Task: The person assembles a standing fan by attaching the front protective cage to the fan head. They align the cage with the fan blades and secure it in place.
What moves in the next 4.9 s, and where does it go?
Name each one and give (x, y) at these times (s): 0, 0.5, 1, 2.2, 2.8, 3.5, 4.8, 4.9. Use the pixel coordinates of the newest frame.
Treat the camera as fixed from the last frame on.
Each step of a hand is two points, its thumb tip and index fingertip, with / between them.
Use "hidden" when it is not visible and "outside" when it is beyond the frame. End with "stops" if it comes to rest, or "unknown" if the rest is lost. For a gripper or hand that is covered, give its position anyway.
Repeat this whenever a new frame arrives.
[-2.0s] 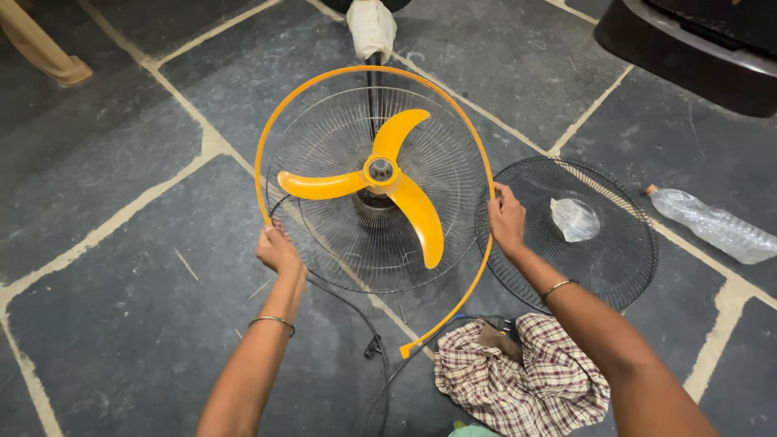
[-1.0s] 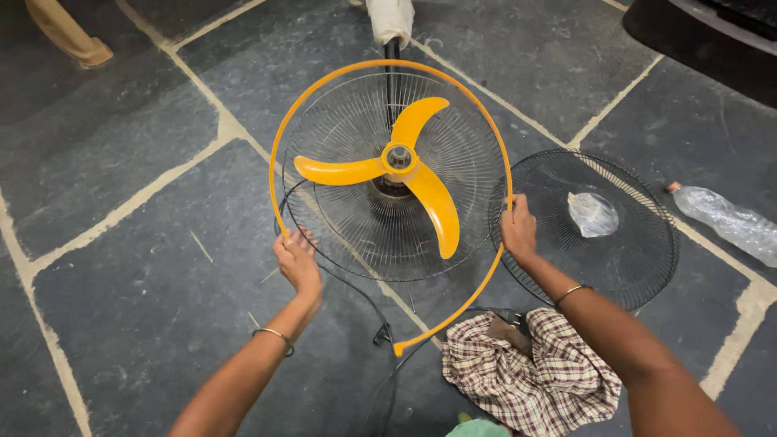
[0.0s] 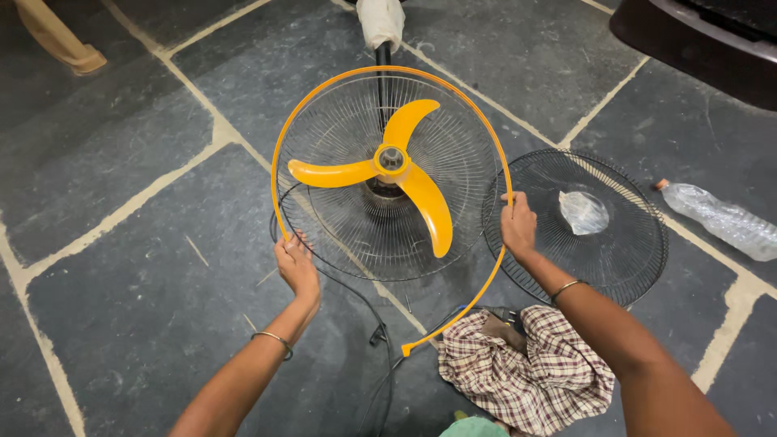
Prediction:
left hand: (289, 243)/(289, 234) (291, 244)/(290, 235) (296, 248)/(298, 241) (298, 250)/(302, 244) (299, 253)/(300, 246) (299, 250)/(299, 244) (319, 254)/(323, 266) (320, 256)/(324, 267)
right hand: (510, 206)/(506, 196) (510, 208)/(506, 199) (508, 210)/(505, 201) (487, 225)/(490, 211) (461, 259)/(488, 229) (449, 270)/(453, 263) (394, 293)/(403, 287) (385, 294)/(395, 287)

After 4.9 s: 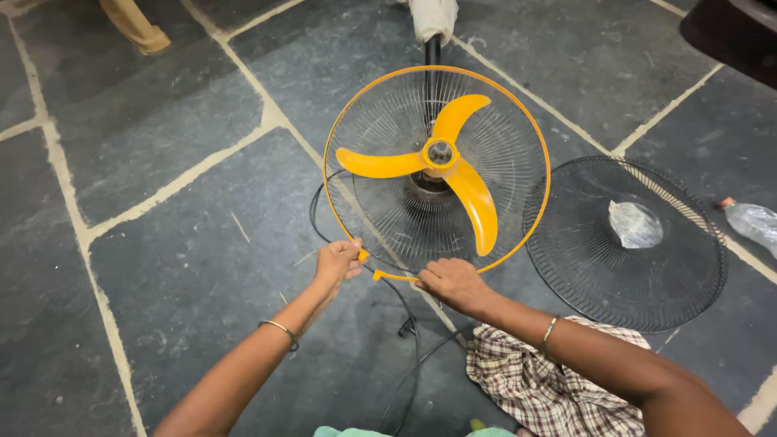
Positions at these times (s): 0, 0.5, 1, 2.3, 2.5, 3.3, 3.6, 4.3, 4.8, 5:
small metal screw: hidden hidden hidden hidden hidden hidden hidden hidden (422, 297) (395, 285)
left hand: (358, 241)/(360, 253) (358, 246)/(361, 256) (365, 248)/(368, 253) (376, 258)/(371, 264) (378, 260)/(372, 262) (372, 260)/(369, 261) (372, 260)/(369, 261) (372, 261)/(368, 261) (375, 259)/(373, 258) (381, 259)/(380, 260)
right hand: (418, 288)/(430, 282) (409, 287)/(419, 278) (401, 279)/(412, 272) (399, 280)/(408, 275) (398, 281)/(408, 276) (404, 293)/(404, 281) (429, 339)/(419, 333) (436, 314)/(429, 304) (427, 309)/(427, 304) (399, 306)/(400, 300)

